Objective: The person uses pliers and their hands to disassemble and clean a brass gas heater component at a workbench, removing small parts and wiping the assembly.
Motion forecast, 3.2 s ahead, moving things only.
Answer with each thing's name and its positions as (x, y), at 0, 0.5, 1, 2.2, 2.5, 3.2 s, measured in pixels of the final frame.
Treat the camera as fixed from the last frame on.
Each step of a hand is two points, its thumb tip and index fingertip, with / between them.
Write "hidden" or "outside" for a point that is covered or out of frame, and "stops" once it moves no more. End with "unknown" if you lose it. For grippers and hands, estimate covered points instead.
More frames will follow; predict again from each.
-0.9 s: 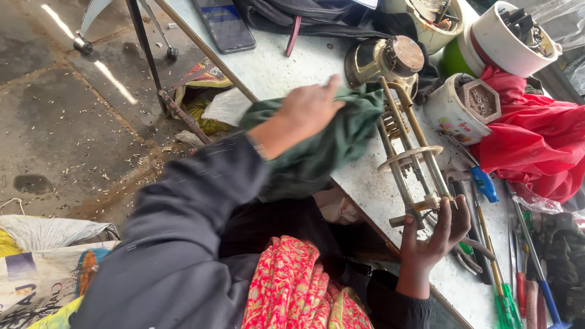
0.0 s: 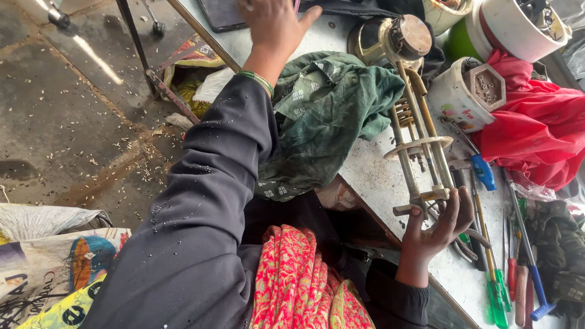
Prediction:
brass gas heater assembly: (419, 144) (418, 140) (420, 139) (416, 145) (417, 147) (441, 154)
left hand: (317, 15)/outside (314, 16)/(287, 17) unknown
right hand: (416, 203)/(455, 190) (418, 199)/(457, 185) (418, 196)/(455, 183) (410, 182)/(438, 181) (415, 181)/(435, 185) (443, 193)/(432, 201)

